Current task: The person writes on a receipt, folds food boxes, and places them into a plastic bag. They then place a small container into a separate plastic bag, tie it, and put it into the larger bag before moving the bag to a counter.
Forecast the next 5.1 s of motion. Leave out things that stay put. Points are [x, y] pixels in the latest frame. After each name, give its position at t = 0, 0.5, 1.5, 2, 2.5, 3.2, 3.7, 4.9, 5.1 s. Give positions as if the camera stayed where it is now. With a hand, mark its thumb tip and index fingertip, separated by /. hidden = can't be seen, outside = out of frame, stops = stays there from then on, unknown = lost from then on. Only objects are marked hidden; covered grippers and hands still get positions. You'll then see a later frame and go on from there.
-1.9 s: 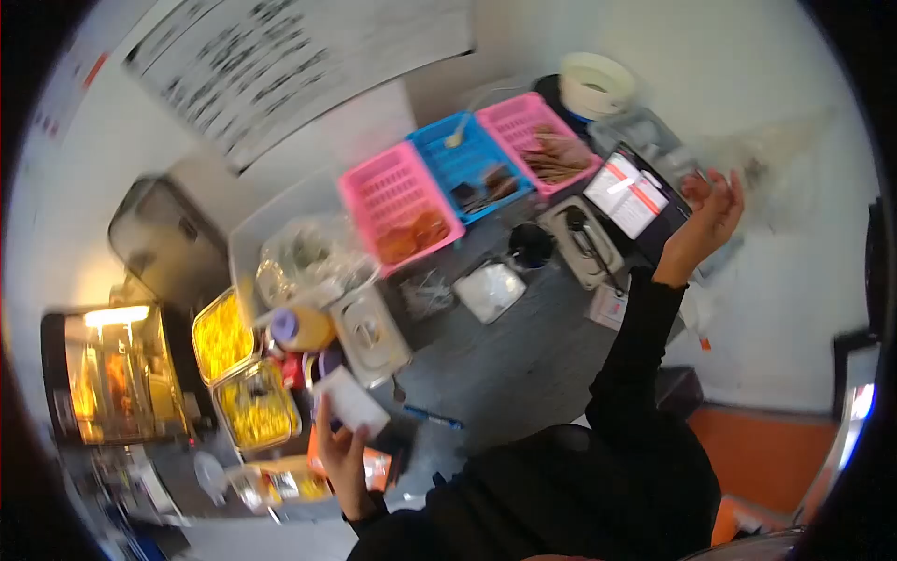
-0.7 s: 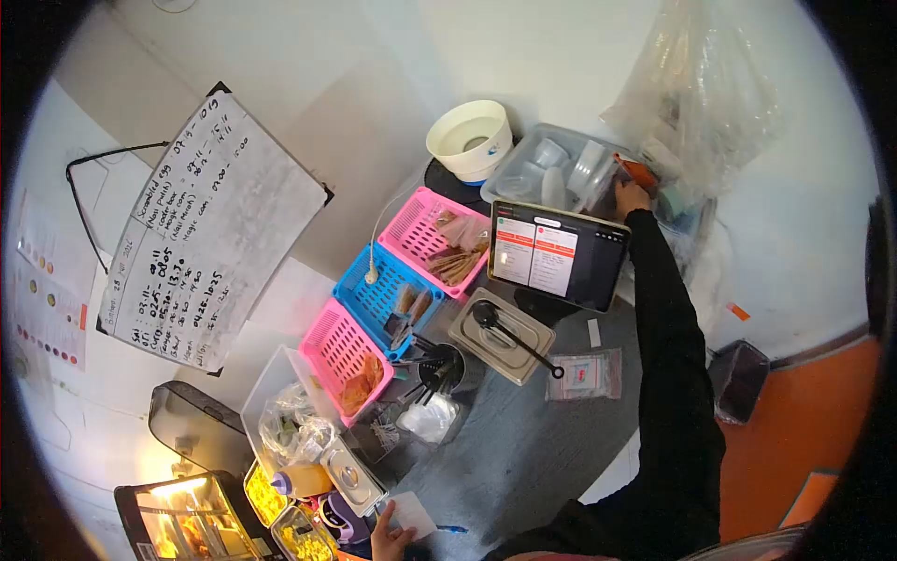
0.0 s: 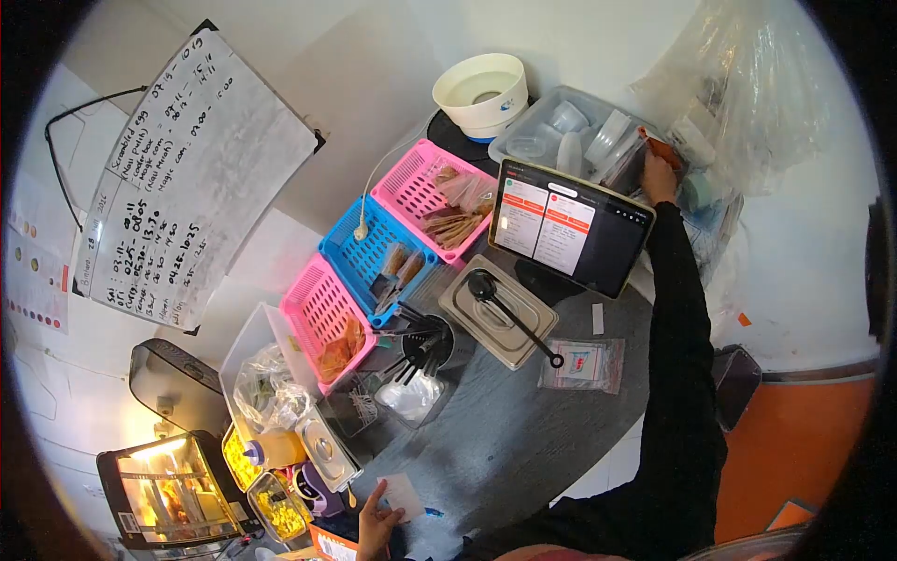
white paper receipt: [399, 496] [402, 496] [398, 557] outside outside [439, 512] stops
blue pen: [433, 512] [433, 512] [433, 512] [433, 512] [406, 499] [473, 525] [480, 524] [444, 520] [444, 520]
orange sauce packet: hidden hidden hidden outside [324, 554] [324, 554] [324, 554] [324, 555] hidden
left hand: [402, 511]/[382, 483] [403, 511]/[385, 484] [390, 553]/[393, 548] outside outside [450, 541]/[414, 517] [454, 540]/[417, 516] outside outside
right hand: [646, 166]/[648, 162] [641, 184]/[651, 177] [392, 545]/[399, 540] outside [392, 523]/[383, 515] [442, 537]/[437, 534] [454, 533]/[449, 529] outside outside

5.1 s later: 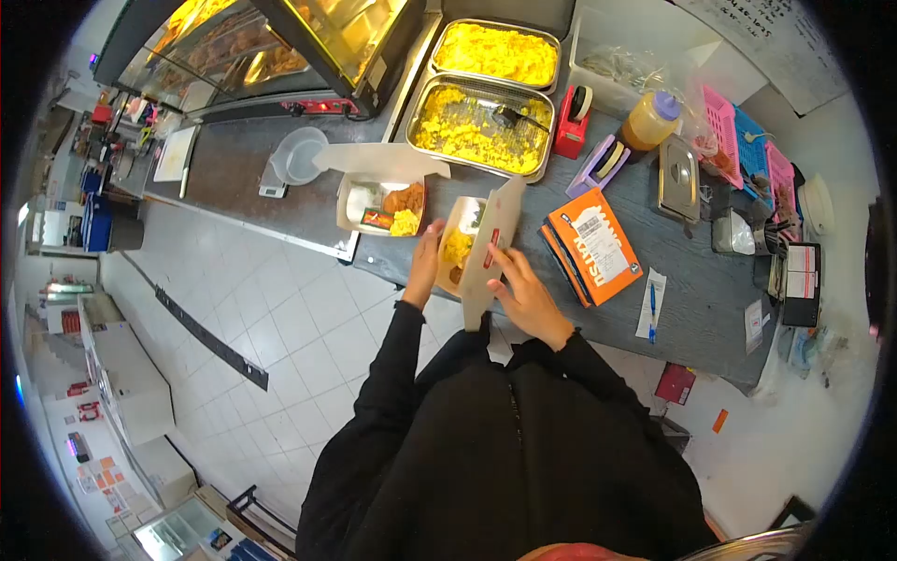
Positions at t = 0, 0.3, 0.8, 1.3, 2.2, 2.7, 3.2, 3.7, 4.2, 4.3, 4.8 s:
white and red food box: [475, 250] [465, 252] [481, 264] [486, 266] [463, 251] [469, 248] [472, 249] [475, 251] [480, 252] stops
white and red food box: [381, 202] [381, 202] [381, 202] [381, 202] [381, 202] [381, 202] [381, 202] [381, 202] [381, 202] [381, 202] [374, 223]
orange sauce packet: [377, 219] [377, 219] [377, 219] [377, 219] [377, 219] [377, 219] [377, 219] [377, 219] [377, 219] [377, 219] [361, 228]
left hand: [432, 230]/[442, 224] [440, 284]/[438, 276] [419, 272]/[425, 264] [447, 253]/[441, 228] [450, 257]/[438, 252] [463, 261]/[453, 251] [463, 261]/[451, 251] [455, 265]/[446, 257] [455, 264]/[443, 251] [459, 263]/[446, 246] [348, 226]/[349, 221]
right hand: [485, 289]/[498, 243] [472, 244]/[504, 210] [520, 296]/[540, 273] [525, 267]/[539, 253] [637, 251]/[625, 249] [589, 196]/[610, 186] [603, 196]/[600, 197] [605, 213]/[599, 206] [450, 244]/[463, 229] [471, 241]/[481, 219] [374, 264]/[374, 223]

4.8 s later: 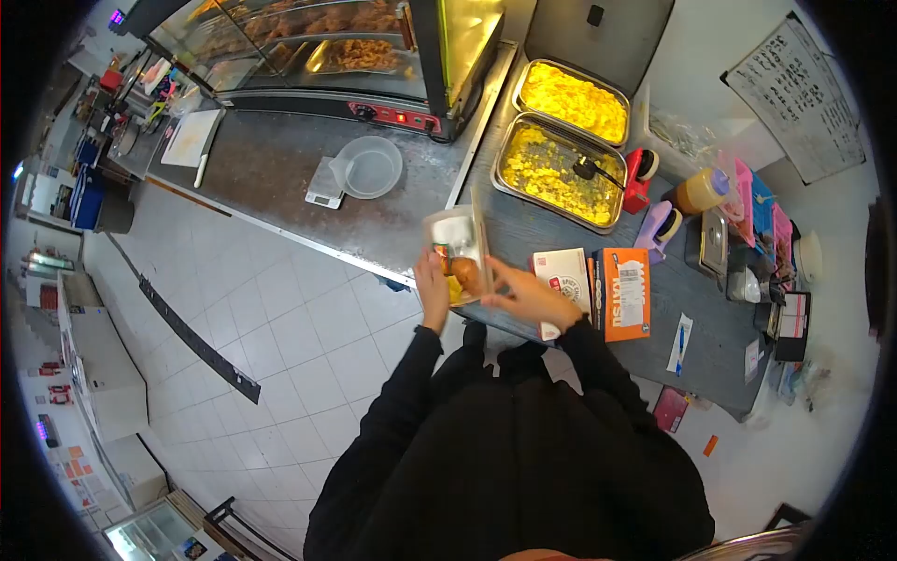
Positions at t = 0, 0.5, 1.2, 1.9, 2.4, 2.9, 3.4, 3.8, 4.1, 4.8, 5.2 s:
white paper receipt: [680, 344] [680, 344] [680, 344] [680, 344] [680, 344] [680, 344] [680, 344] [683, 338] [691, 311] [565, 306] [565, 286]
white and red food box: [458, 255] [466, 276] [472, 281] [469, 270] [487, 270] [500, 271] [487, 269] [504, 267] stops
left hand: [432, 256]/[426, 249] [445, 292]/[432, 283] [432, 298]/[420, 289] [450, 267]/[433, 264] [487, 281]/[475, 272] [482, 278]/[477, 279] [478, 279]/[476, 272] [561, 271]/[553, 246] [673, 310]/[662, 305] [578, 308]/[572, 297] [572, 308]/[578, 283]
right hand: [488, 303]/[486, 261] [486, 253]/[498, 250] [501, 246]/[506, 244] [674, 230]/[677, 232] [654, 266]/[647, 262] [512, 258]/[519, 244] [573, 270]/[581, 263] [676, 358]/[683, 345] [693, 335]/[697, 325] [664, 250]/[663, 250] [659, 264]/[653, 261]

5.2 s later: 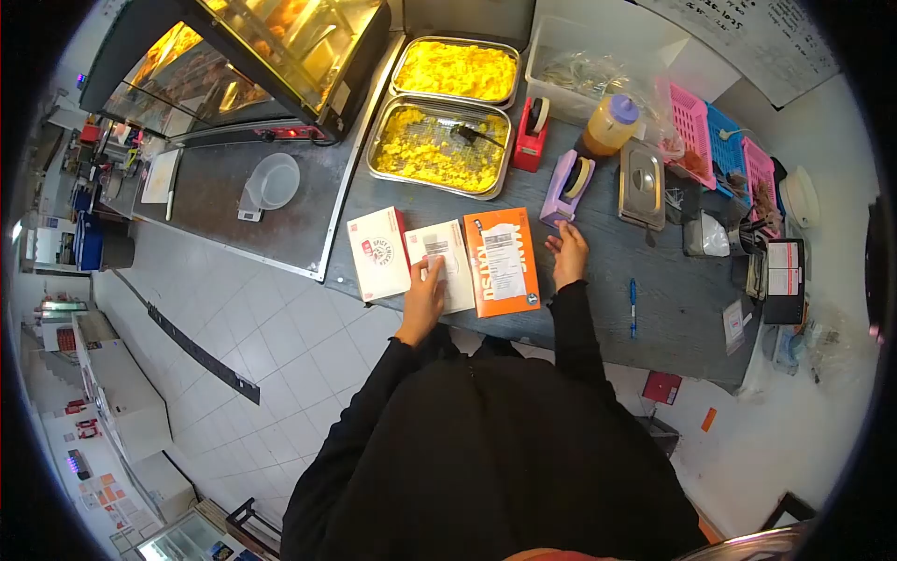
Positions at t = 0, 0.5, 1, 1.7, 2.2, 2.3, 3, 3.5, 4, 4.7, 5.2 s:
white paper receipt: [439, 261] [420, 255] [423, 258] [429, 271] stops
left hand: [444, 284]/[441, 257] [435, 284]/[424, 257] [429, 282]/[421, 253] [433, 302]/[431, 270] [428, 310]/[427, 278] [426, 313]/[427, 282] [416, 314]/[422, 283] [418, 313]/[426, 283] [419, 313]/[427, 285] [405, 314]/[405, 277] [370, 283]/[339, 242]
right hand: [564, 223]/[558, 221] [419, 237]/[418, 233] [416, 233]/[429, 204] [572, 212]/[566, 208] [557, 215]/[551, 216] [579, 223]/[581, 224] [445, 310]/[444, 313] [449, 307]/[450, 308] [439, 302]/[450, 319] [452, 314]/[469, 326] [398, 294]/[429, 261]

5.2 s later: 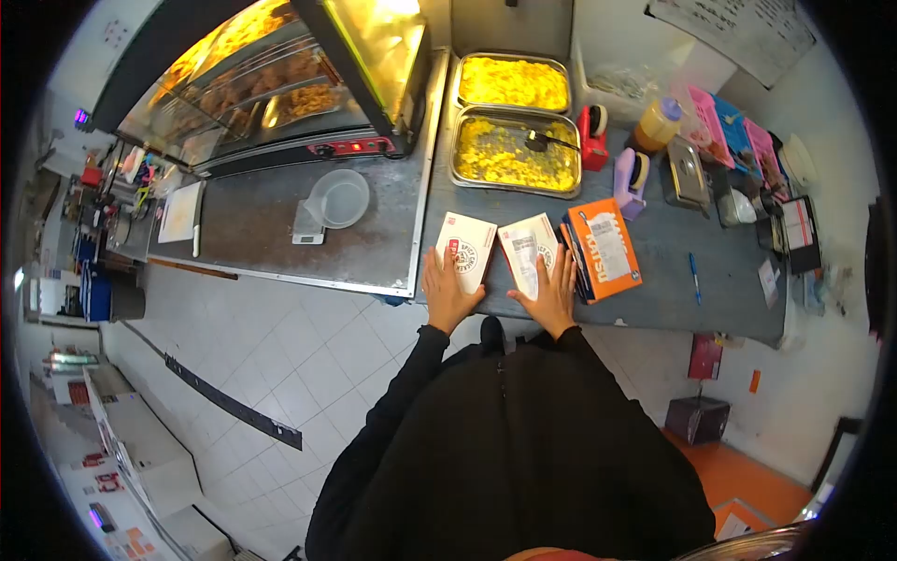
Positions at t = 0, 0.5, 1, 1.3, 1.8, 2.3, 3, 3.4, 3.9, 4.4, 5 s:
white paper receipt: [528, 258] [478, 254] [463, 246] [463, 246] [463, 246] [463, 246] [463, 246] [463, 246] [476, 255] [632, 273] [699, 272]
white and red food box: [531, 254] [484, 251] [468, 264] [473, 257] [459, 252] [459, 252] [459, 252] [459, 252] [481, 256] [628, 277] [693, 272]
white and red food box: [464, 251] [443, 250] [452, 220] [452, 220] [452, 220] [452, 220] [452, 220] [452, 220] [466, 249] [611, 267] hidden
stack of orange boxes: [603, 248] [603, 248] [603, 248] [603, 248] [603, 248] [603, 248] [599, 248] [600, 248] [591, 257] [651, 298] [694, 269]
tinted food warmer lid: [513, 27] [513, 27] [513, 27] outside outside [509, 88] [513, 110] stops
left hand: [481, 287]/[448, 247] [447, 251]/[437, 254] [460, 250]/[432, 234] [504, 243]/[437, 219] [511, 179]/[517, 193] [491, 164]/[512, 166] [492, 166]/[497, 173] [525, 178]/[508, 185] [473, 249]/[462, 241] [625, 281]/[617, 267] [683, 267]/[670, 266]
right hand: [513, 293]/[543, 254] [475, 279]/[499, 239] [568, 7]/outside outside [587, 22]/[593, 9] [593, 109]/[593, 82] [614, 224]/[622, 198] [619, 243]/[638, 226] [611, 226]/[593, 234] [684, 285]/[665, 286] [744, 283]/[739, 281]

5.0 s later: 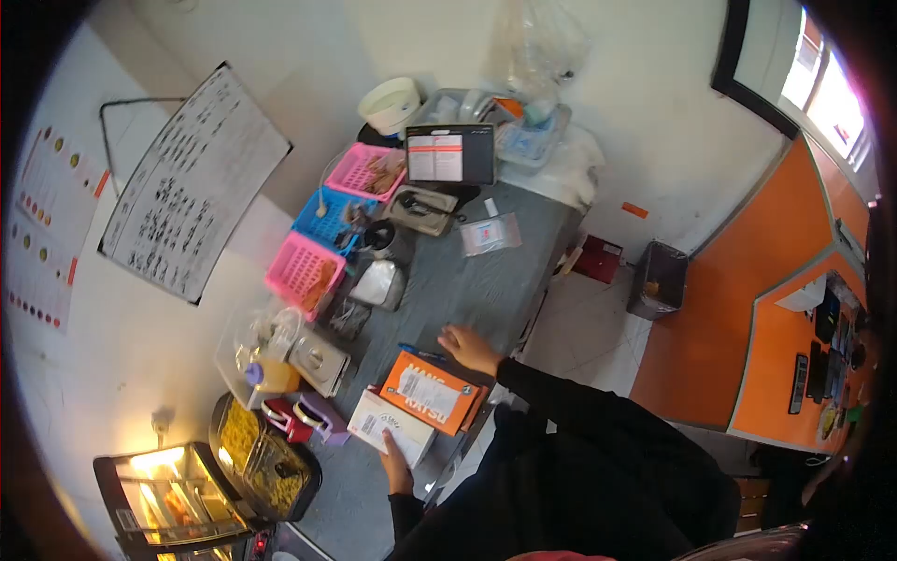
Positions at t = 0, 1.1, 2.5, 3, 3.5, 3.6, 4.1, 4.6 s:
white paper receipt: [384, 433] [381, 403] stops
white and red food box: [390, 429] [385, 397] stops
clear plastic bag: hidden [573, 166] [570, 169] [598, 142] [597, 105] [592, 97] [553, 157] [522, 170]
clear plastic bag: hidden hidden hidden hidden hidden hidden [521, 176] [426, 93]
left hand: [384, 433]/[390, 428] [636, 245]/[635, 231] [572, 173]/[563, 166] [560, 160]/[551, 158] [591, 173]/[581, 170] [587, 139]/[575, 143] [520, 178]/[516, 179] [445, 79]/[439, 77]
right hand: [439, 341]/[444, 331] [582, 177]/[568, 164] [571, 165]/[559, 161] [635, 99]/[637, 101] [597, 42]/[593, 47] [586, 53]/[584, 56] [514, 94]/[502, 95] [538, 126]/[527, 117]

